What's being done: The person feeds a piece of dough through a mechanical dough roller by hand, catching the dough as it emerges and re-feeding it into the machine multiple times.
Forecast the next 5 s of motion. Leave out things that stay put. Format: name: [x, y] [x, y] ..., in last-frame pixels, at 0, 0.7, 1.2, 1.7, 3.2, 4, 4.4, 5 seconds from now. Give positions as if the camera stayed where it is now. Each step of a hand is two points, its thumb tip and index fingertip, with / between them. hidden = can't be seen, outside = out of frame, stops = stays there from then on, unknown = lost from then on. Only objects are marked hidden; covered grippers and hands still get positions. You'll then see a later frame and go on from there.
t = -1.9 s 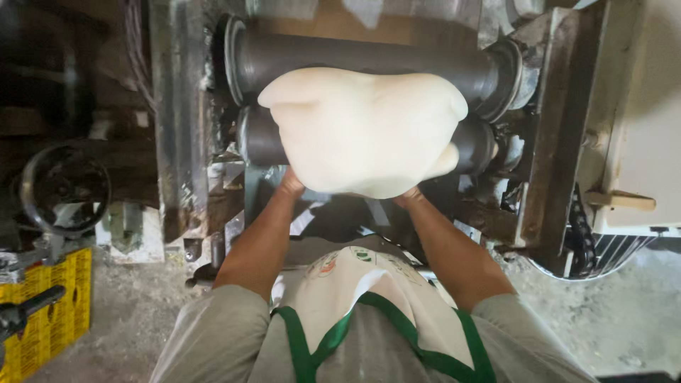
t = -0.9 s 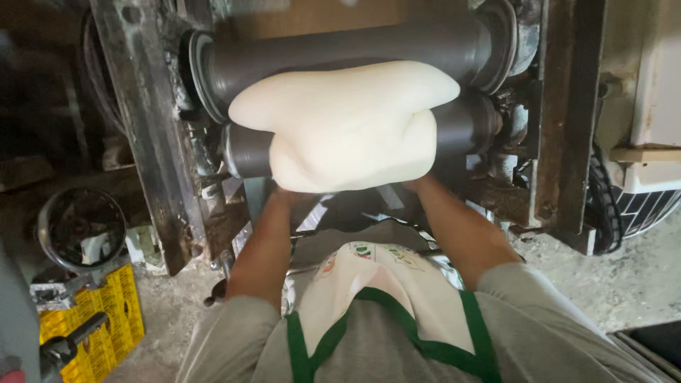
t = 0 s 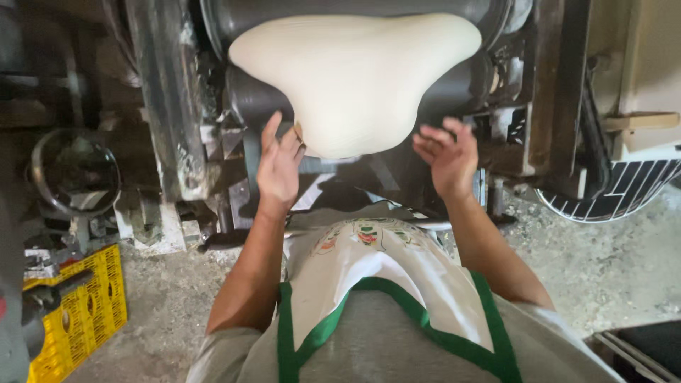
left hand: [271, 149]/[281, 124] [303, 108]/[316, 101] [258, 150]/[275, 121] [293, 90]/[309, 85] [302, 115]/[319, 103] [300, 100]/[311, 100] [303, 121]/[320, 112] [297, 143]/[302, 149]
right hand: [468, 133]/[444, 126] [404, 104]/[383, 102] [466, 126]/[443, 119] [406, 98]/[393, 100] [413, 106]/[391, 100] [408, 97]/[395, 100] [405, 110]/[393, 101] [413, 122]/[401, 125]

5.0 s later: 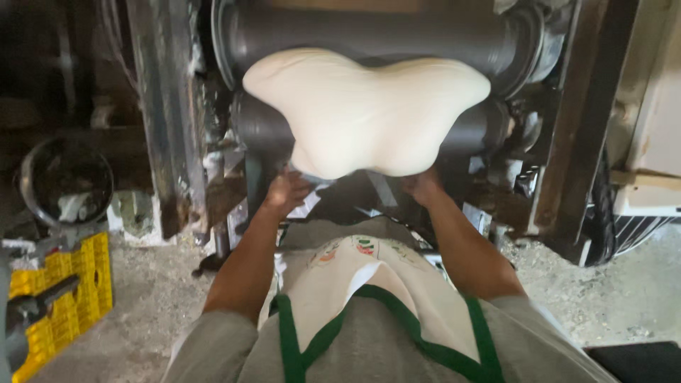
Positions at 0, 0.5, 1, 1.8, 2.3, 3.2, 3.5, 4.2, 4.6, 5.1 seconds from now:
large piece of white dough: [365, 111] [367, 113] [367, 123] [367, 114] [365, 117] [367, 125] [365, 121] [371, 110] [370, 127] [366, 118]
left hand: [300, 168]/[304, 171] [324, 157]/[325, 139] [267, 188]/[276, 157] [329, 161]/[334, 149] [266, 187]/[281, 169] [294, 161]/[321, 145] [260, 187]/[275, 159] [322, 142]/[330, 128] [273, 182]/[303, 156] [300, 128]/[317, 135]
right hand: [419, 154]/[407, 154] [409, 149]/[397, 138] [460, 182]/[443, 169] [407, 147]/[392, 138] [462, 177]/[442, 165] [426, 156]/[400, 143] [465, 187]/[440, 172] [405, 138]/[388, 131] [465, 183]/[434, 173] [418, 128]/[401, 130]

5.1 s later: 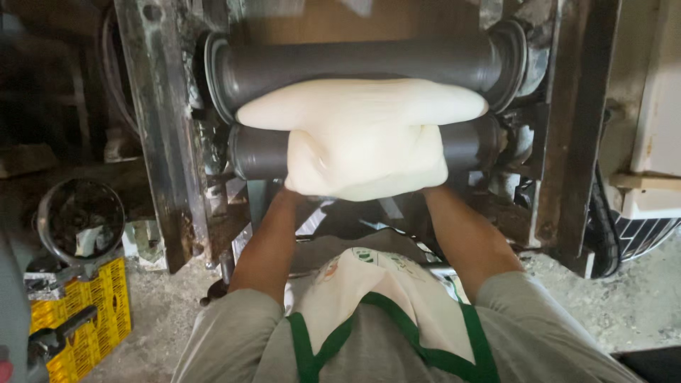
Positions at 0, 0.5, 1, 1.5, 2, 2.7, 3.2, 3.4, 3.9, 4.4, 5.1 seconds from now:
large piece of white dough: [364, 135] [361, 139] [363, 133] [370, 131] [361, 158] [363, 130] [355, 159] [356, 138] [365, 130] [359, 159] [362, 135]
left hand: [300, 150]/[317, 154] [309, 184]/[322, 168] [272, 206]/[289, 193] [306, 148]/[319, 140] [263, 212]/[293, 184] [297, 137]/[317, 131] [262, 211]/[295, 186] [264, 205]/[281, 190] [301, 141]/[313, 130] [265, 208]/[300, 184] [303, 141]/[320, 135]
right hand: [416, 141]/[399, 144] [408, 170]/[396, 158] [443, 182]/[422, 178] [407, 148]/[390, 148] [455, 196]/[420, 181] [403, 143]/[390, 144] [461, 185]/[418, 182] [455, 188]/[428, 182] [399, 142]/[387, 140] [457, 196]/[426, 181] [399, 141]/[385, 140]

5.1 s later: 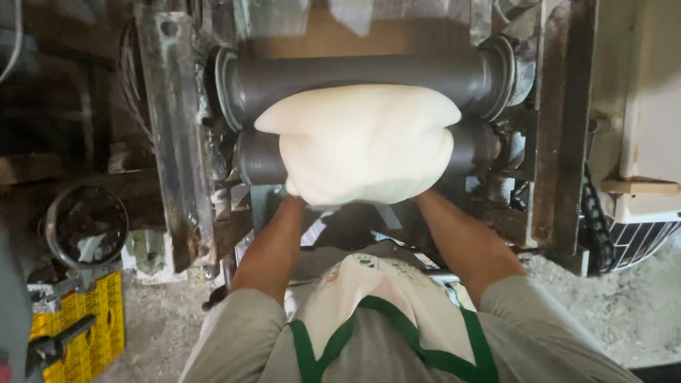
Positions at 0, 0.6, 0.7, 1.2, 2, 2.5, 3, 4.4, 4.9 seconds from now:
large piece of white dough: [363, 141] [356, 156] [356, 149] [364, 135] [360, 143] [370, 140] [363, 158] [357, 151] [367, 143]
left hand: [306, 147]/[322, 142] [276, 207]/[290, 179] [272, 215]/[281, 189] [306, 142]/[320, 139] [287, 203]/[296, 188] [309, 145]/[321, 140] [266, 201]/[303, 183] [263, 219]/[276, 188] [309, 132]/[324, 133]
right hand: [398, 148]/[385, 147] [460, 203]/[439, 184] [466, 198]/[449, 189] [403, 139]/[388, 141] [455, 194]/[428, 190] [402, 146]/[387, 147] [460, 194]/[427, 185] [464, 203]/[439, 188] [399, 142]/[387, 144]

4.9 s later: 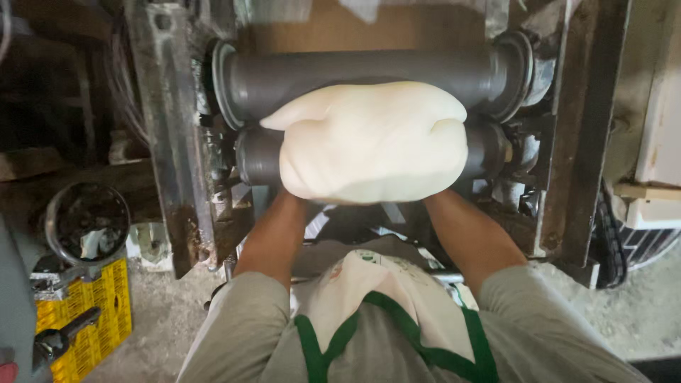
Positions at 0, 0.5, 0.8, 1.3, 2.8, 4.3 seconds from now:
large piece of white dough: [371, 141] [369, 161] [365, 141] [364, 139] [370, 159] [364, 152]
left hand: [312, 131]/[327, 130] [290, 200]/[314, 184] [282, 199]/[297, 194] [310, 151]/[329, 143] [295, 194]/[321, 181] [268, 226]/[280, 204]
right hand: [405, 140]/[392, 141] [455, 195]/[419, 182] [440, 190]/[421, 189] [397, 147]/[383, 147] [431, 186]/[403, 174] [463, 202]/[440, 191]

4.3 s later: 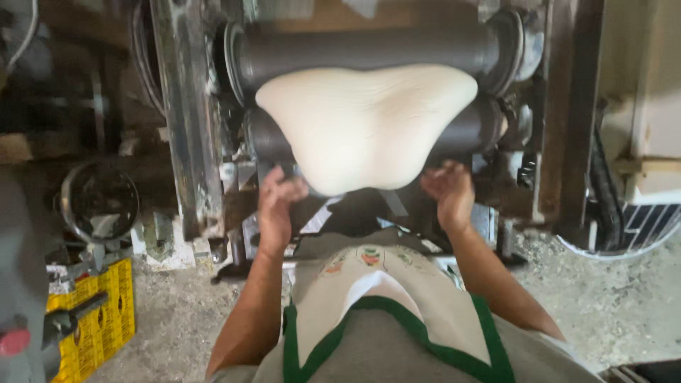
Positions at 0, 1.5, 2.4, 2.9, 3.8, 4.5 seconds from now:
left hand: [275, 191]/[286, 175] [310, 134]/[325, 142] [266, 190]/[283, 172] [309, 117]/[321, 112] [298, 168]/[315, 174] [298, 166]/[323, 154]
right hand: [462, 173]/[440, 165] [406, 141]/[398, 144] [471, 170]/[445, 164] [397, 125]/[388, 130] [419, 166]/[404, 169] [424, 158]/[405, 148]

